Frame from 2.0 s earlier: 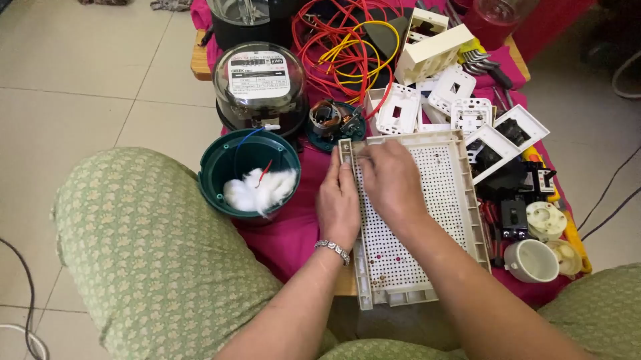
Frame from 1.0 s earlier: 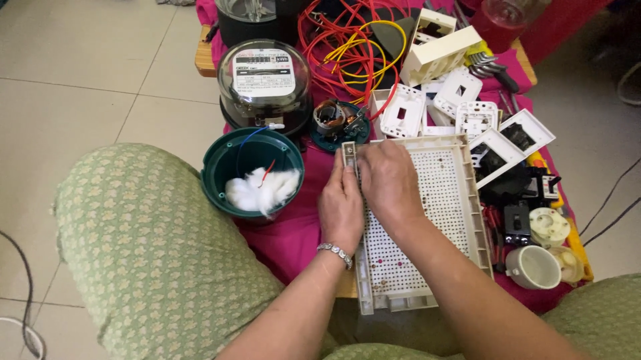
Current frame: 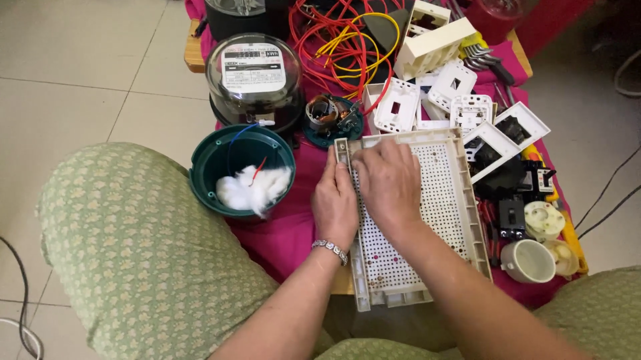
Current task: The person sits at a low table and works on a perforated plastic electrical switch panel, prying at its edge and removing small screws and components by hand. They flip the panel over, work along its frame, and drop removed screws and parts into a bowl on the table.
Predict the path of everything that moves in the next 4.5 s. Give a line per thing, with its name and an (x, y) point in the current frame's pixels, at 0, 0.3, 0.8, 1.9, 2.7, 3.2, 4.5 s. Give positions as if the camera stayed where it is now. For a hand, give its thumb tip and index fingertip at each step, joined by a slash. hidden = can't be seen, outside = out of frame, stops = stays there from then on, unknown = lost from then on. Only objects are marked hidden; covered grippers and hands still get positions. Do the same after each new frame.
right hand: (359, 162)/(359, 159) (355, 146)/(357, 143) (353, 149)/(358, 145) (370, 159)/(371, 157) (383, 157)/(386, 157) (367, 159)/(371, 153) (379, 157)/(369, 149)

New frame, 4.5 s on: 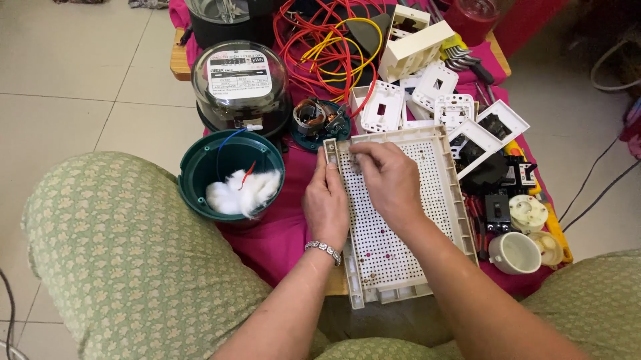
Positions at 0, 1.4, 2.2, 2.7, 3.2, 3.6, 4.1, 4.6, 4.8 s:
small dirty cotton wad: (346, 148) (357, 161) hidden hidden hidden hidden hidden (345, 157) (345, 163)
right hand: (362, 157)/(352, 150) (362, 167)/(361, 160) (354, 168)/(358, 169) (355, 158)/(357, 153) (349, 167)/(348, 162) (358, 159)/(360, 155) (342, 158)/(344, 153) (345, 164)/(347, 154) (350, 171)/(347, 159)

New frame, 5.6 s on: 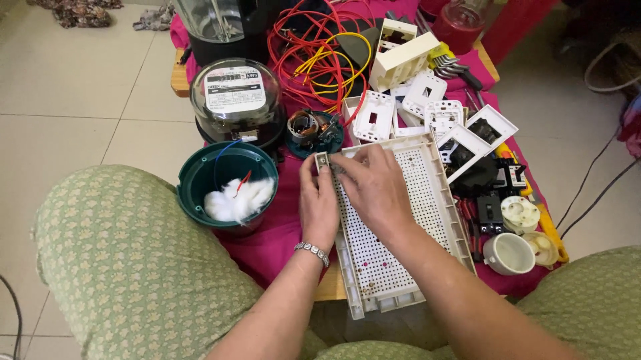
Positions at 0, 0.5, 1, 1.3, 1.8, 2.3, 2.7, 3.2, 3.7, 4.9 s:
right hand: (342, 177)/(336, 159) (331, 162)/(332, 159) (339, 137)/(338, 136) (335, 157)/(331, 155) (350, 156)/(348, 154) (341, 172)/(340, 168) (340, 176)/(338, 171) (344, 181)/(345, 170) (343, 181)/(341, 169) (345, 176)/(343, 171)

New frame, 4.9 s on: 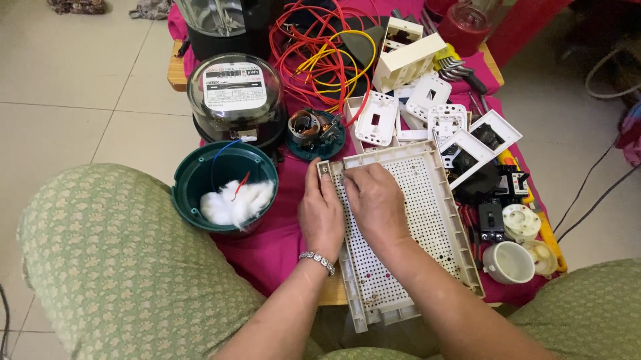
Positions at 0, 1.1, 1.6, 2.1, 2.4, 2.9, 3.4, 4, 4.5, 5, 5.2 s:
small dirty cotton wad: hidden (348, 182) (376, 170) hidden hidden hidden hidden hidden hidden hidden hidden
left hand: (326, 180)/(319, 160) (325, 176)/(319, 159) (325, 176)/(319, 161) (338, 178)/(318, 161) stops
right hand: (349, 181)/(347, 175) (354, 184)/(352, 176) (381, 176)/(383, 173) (389, 144)/(389, 145) (354, 148)/(358, 149) (425, 132)/(422, 132) (428, 153)/(432, 145) (414, 154)/(418, 150) (406, 157)/(409, 153) (406, 158)/(409, 153) (367, 166)/(367, 162)

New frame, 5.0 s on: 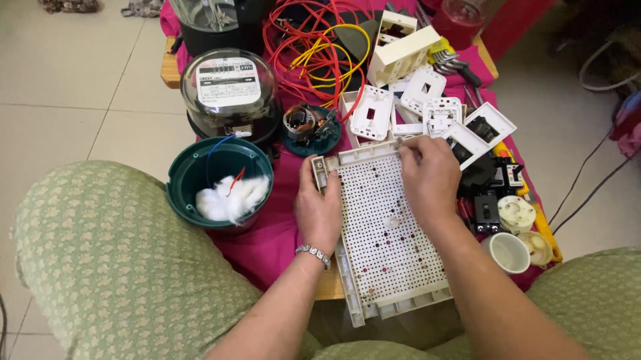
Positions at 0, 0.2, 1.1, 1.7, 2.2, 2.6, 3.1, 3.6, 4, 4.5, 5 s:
white perforated plastic panel: (393, 229) (398, 229) (396, 230) (397, 229) (397, 230) (398, 231) (396, 217) (388, 213) (390, 214) (391, 208) (389, 207)
left hand: (334, 175)/(315, 157) (335, 176)/(316, 159) (316, 172)/(316, 154) (312, 169)/(316, 153) (314, 170)/(317, 156) (315, 170)/(319, 156) (317, 169)/(322, 154) (317, 169)/(316, 149) (321, 170)/(320, 149) (318, 169)/(318, 149) (315, 167)/(314, 149)
right hand: (403, 154)/(406, 149) (364, 162)/(365, 158) (325, 160)/(324, 154) (332, 190)/(332, 187) (338, 195)/(334, 192) (340, 194)/(336, 191) (366, 160)/(356, 152) (340, 177)/(334, 170) (336, 164)/(335, 159) (335, 177)/(332, 174) (336, 178)/(332, 175)

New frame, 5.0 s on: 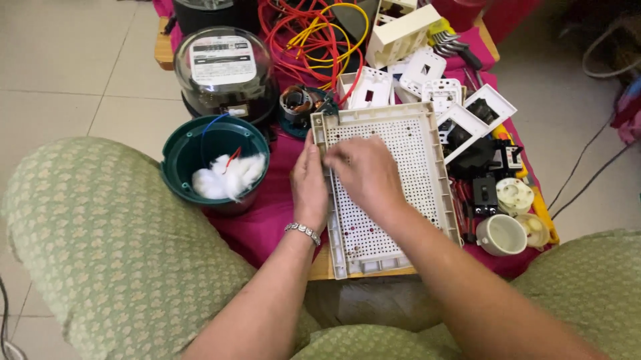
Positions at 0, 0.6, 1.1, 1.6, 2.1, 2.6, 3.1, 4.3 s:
left hand: (312, 149)/(311, 130) (315, 148)/(314, 129) (311, 152)/(311, 133) (308, 151)/(306, 131) (325, 157)/(310, 132) (326, 152)/(312, 134) (322, 149)/(312, 135) (331, 156)/(315, 135)
right hand: (334, 159)/(330, 157) (338, 181)/(339, 178) (326, 157)/(326, 153) (323, 153)/(324, 151) (306, 124)/(308, 121) (312, 135)/(317, 132) (315, 144)/(318, 142) (314, 123)/(320, 115)

